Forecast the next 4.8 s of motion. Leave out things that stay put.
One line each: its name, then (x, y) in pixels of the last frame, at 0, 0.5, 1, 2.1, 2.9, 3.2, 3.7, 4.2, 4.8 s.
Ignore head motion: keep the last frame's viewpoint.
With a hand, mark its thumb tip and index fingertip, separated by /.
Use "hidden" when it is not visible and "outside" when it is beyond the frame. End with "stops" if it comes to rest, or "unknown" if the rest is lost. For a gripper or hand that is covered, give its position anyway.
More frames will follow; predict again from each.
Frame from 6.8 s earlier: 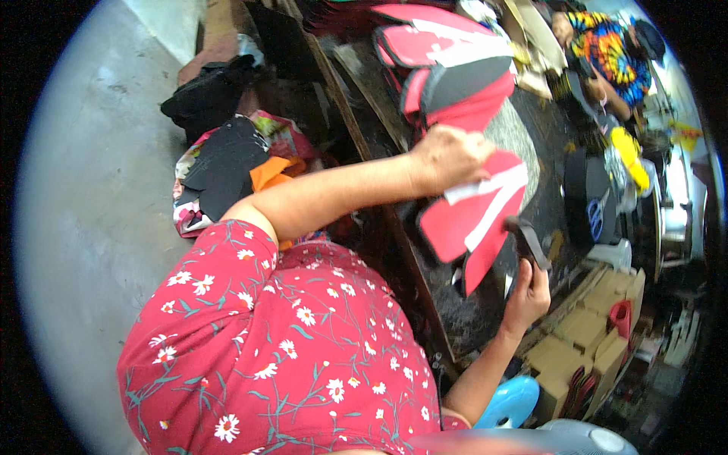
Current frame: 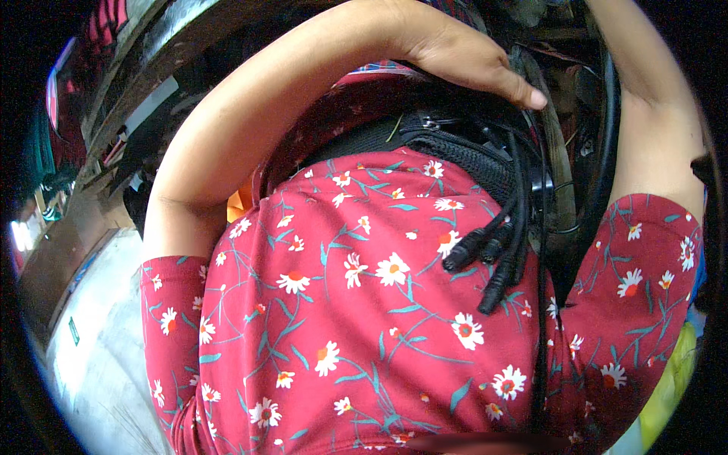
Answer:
red and black shoe upper with white tape: hidden hidden hidden (198, 221) (198, 221) (197, 215) (39, 205) hidden outside
left hand: (546, 102)/(514, 103) (465, 128)/(455, 77) (459, 114)/(459, 34) (174, 119)/(148, 121) (236, 167)/(203, 174) (222, 183)/(220, 180) (49, 221)/(35, 208) unknown

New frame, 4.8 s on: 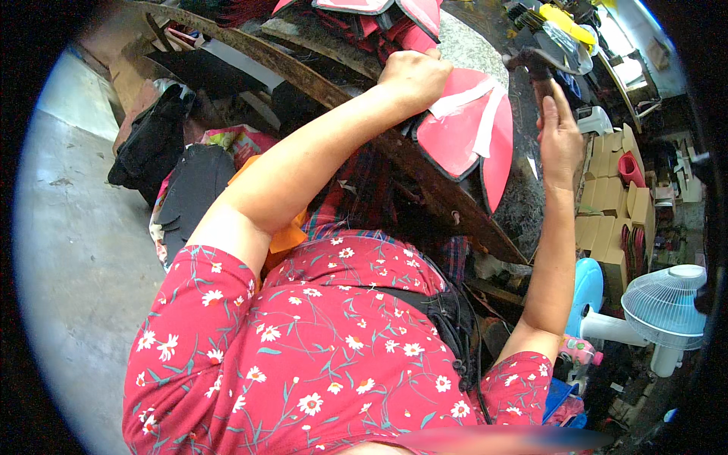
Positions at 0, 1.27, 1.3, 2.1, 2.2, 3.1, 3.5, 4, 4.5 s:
claw hammer: (539, 77) (516, 96) (517, 95) (522, 133) (535, 130) (523, 144) stops
red and black shoe upper with white tape: (468, 119) (466, 115) (466, 115) (469, 102) (468, 101) outside outside outside outside
left hand: (438, 74)/(437, 70) (436, 65)/(434, 62) (435, 64)/(434, 62) (428, 66)/(426, 60) (430, 66)/(429, 62) (396, 20)/outside outside (332, 1)/outside (320, 8)/outside
right hand: (545, 98)/(548, 84) (531, 111)/(534, 100) (528, 113)/(531, 102) (531, 153)/(532, 137) (543, 150)/(547, 132) (531, 165)/(538, 142) (530, 165)/(537, 143) (529, 166)/(537, 143) (534, 159)/(539, 139)

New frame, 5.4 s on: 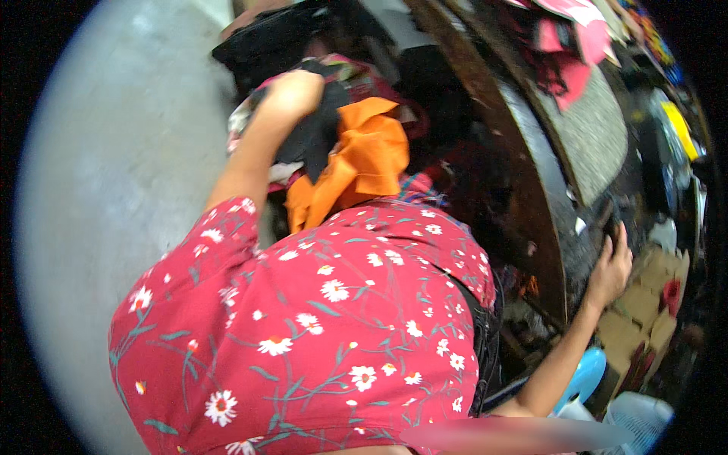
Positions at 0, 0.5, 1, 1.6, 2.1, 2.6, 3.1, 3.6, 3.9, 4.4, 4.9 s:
claw hammer: (613, 218) (629, 204) (647, 186) (625, 161) (636, 165) (635, 171) (616, 162) (604, 164) (631, 180) (599, 164) (682, 201)
red and black shoe upper with white tape: (309, 119) (613, 171) (579, 176) (577, 176) (582, 171) (585, 174) (577, 169) (577, 170) (585, 173) stops
left hand: (306, 91)/(306, 92) (580, 82)/(596, 70) (583, 126)/(583, 120) (567, 117)/(562, 111) (581, 109)/(575, 103) (586, 116)/(585, 109) (586, 106)/(584, 103) (586, 111)/(592, 106) (590, 113)/(595, 112) (588, 114)/(593, 114) (583, 115)/(582, 112)
right hand: (611, 238)/(622, 222) (605, 237)/(620, 224) (642, 204)/(647, 190) (628, 185)/(632, 174) (629, 200)/(636, 183) (632, 196)/(641, 183) (613, 189)/(620, 174) (606, 192)/(611, 181) (627, 202)/(632, 187) (603, 187)/(611, 174) (674, 223)/(678, 208)

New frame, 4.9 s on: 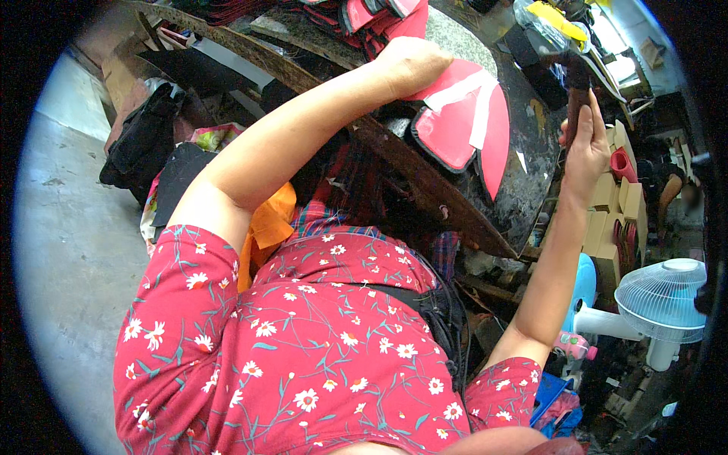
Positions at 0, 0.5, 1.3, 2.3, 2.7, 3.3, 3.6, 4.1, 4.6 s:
claw hammer: (577, 82) (529, 85) (537, 133) (526, 141) (525, 141) (533, 144) stops
red and black shoe upper with white tape: (461, 114) (460, 103) (463, 104) outside outside outside outside outside hidden
red and black shoe upper with white tape: (182, 173) (182, 173) (182, 173) (182, 173) (182, 173) (182, 173) (182, 173) (177, 208) (190, 166)
left hand: (436, 64)/(435, 61) (427, 55)/(427, 52) (445, 73)/(443, 47) outside outside (191, 136)/(181, 136) (234, 191)/(200, 160) (224, 193)/(210, 172) (152, 109)/(156, 95)
right hand: (577, 107)/(577, 90) (536, 109)/(538, 94) (541, 153)/(549, 137) (529, 161)/(538, 142) (530, 161)/(538, 142) (537, 153)/(542, 137) (537, 153)/(543, 137) stops

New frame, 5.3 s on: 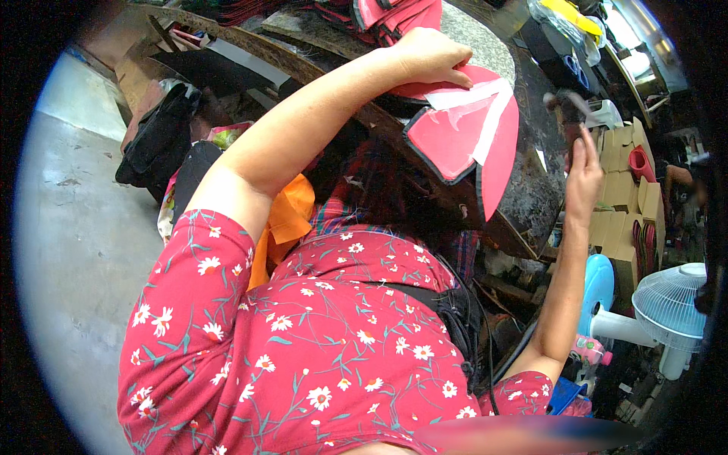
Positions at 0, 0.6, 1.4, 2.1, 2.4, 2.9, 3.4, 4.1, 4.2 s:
claw hammer: (572, 119) (534, 85) (499, 94) (550, 81) (529, 87) (553, 109) (546, 129) stops
red and black shoe upper with white tape: (464, 125) (467, 123) (470, 121) (472, 119) (473, 115) (475, 113) (474, 108) (464, 103) (457, 100)
left hand: (471, 85)/(459, 64) (467, 65)/(462, 58) (458, 55)/(461, 51) (465, 75)/(458, 68) (454, 63)/(446, 59) (444, 58)/(440, 58) (442, 56)/(439, 58) (484, 133)/(501, 105) (476, 191)/(503, 135)
right hand: (579, 137)/(580, 125) (548, 103)/(548, 89) (513, 114)/(516, 97) (561, 105)/(557, 89) (546, 105)/(545, 93) (562, 135)/(562, 119) (552, 152)/(554, 137) (545, 144)/(553, 128) (544, 143)/(552, 127)

